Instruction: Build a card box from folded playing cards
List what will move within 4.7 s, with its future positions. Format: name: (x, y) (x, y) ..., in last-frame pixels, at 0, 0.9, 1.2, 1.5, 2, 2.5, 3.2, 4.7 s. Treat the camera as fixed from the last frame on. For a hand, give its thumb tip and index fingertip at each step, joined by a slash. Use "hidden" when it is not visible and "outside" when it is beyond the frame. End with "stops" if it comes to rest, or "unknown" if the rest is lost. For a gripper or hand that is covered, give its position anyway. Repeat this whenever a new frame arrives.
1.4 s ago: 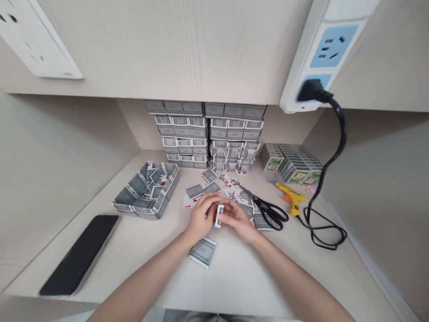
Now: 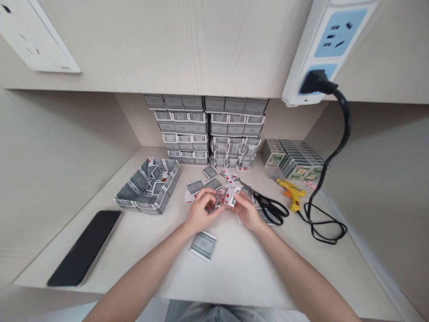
folded grey-backed card piece: (230, 198) (223, 205) (225, 205) (227, 206) (229, 205) (230, 208) (231, 202) (221, 200)
left hand: (222, 209)/(216, 207) (225, 216)/(219, 213) (229, 218)/(221, 212) (227, 218)/(222, 216) (230, 219)/(225, 214) (231, 223)/(228, 198) (220, 201)/(219, 191) (217, 208)/(221, 190)
right hand: (235, 195)/(229, 191) (222, 205)/(220, 198) (225, 204)/(222, 202) (225, 205)/(222, 201) (225, 205)/(223, 203) (226, 209)/(224, 206) (222, 213)/(226, 192) (225, 204)/(226, 200)

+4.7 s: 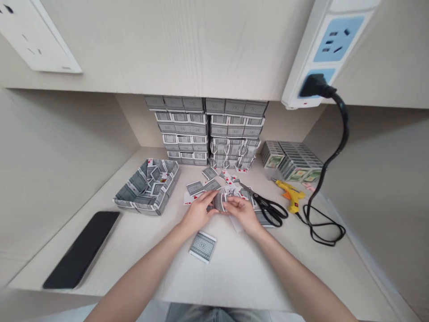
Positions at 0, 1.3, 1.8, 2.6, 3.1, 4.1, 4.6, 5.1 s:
folded grey-backed card piece: (221, 201) (220, 201) (222, 202) (220, 203) (220, 201) (227, 213) (208, 186) (188, 184)
folded grey-backed card piece: hidden hidden hidden (212, 207) (211, 210) (209, 218) (208, 223) (208, 223)
left hand: (216, 210)/(220, 192) (216, 209)/(219, 192) (220, 210)/(219, 193) (216, 210)/(219, 193) (219, 211)/(219, 193) (230, 229)/(231, 203) (209, 198)/(205, 179) (191, 196)/(198, 184)

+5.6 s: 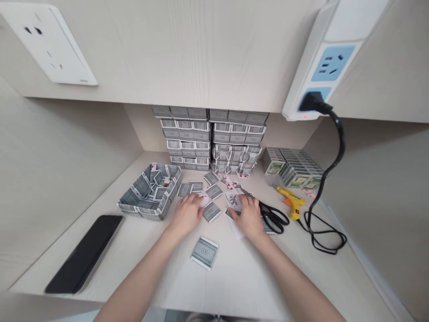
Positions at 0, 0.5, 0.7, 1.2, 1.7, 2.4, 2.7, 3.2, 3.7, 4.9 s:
ace of hearts card: (203, 200) (202, 204) (202, 202) (211, 200) (222, 208) stops
joker card: (233, 200) (234, 201) (232, 202) (238, 197) (226, 209) (227, 206) stops
left hand: (202, 208)/(205, 200) (203, 212)/(200, 200) (202, 205)/(200, 201) (209, 200)/(209, 193) (220, 213)/(217, 202) (215, 205)/(213, 209) (217, 206)/(211, 210) stops
right hand: (232, 208)/(238, 197) (230, 211)/(241, 196) (229, 212)/(241, 196) (241, 198)/(239, 199) (223, 213)/(223, 205) (226, 208)/(223, 207) (226, 208)/(223, 209) (226, 208)/(228, 214) (224, 209)/(224, 208) (225, 209)/(226, 212)

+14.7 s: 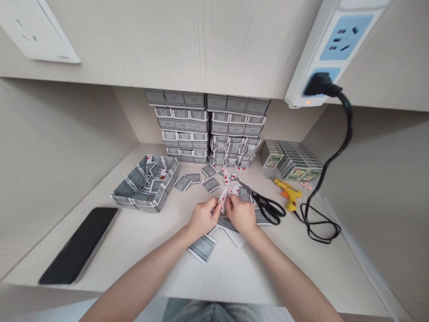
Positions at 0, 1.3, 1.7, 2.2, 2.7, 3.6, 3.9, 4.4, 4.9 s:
left hand: (221, 205)/(217, 212) (225, 204)/(223, 205) (221, 199)/(220, 201) (220, 199)/(216, 204) (218, 197)/(219, 195) (216, 197)/(215, 189) (215, 197)/(215, 190) (215, 197)/(216, 190) (213, 196)/(213, 193)
right hand: (229, 200)/(228, 202) (228, 196)/(227, 208) (229, 197)/(226, 211) (227, 200)/(231, 212) (227, 196)/(226, 198) stops

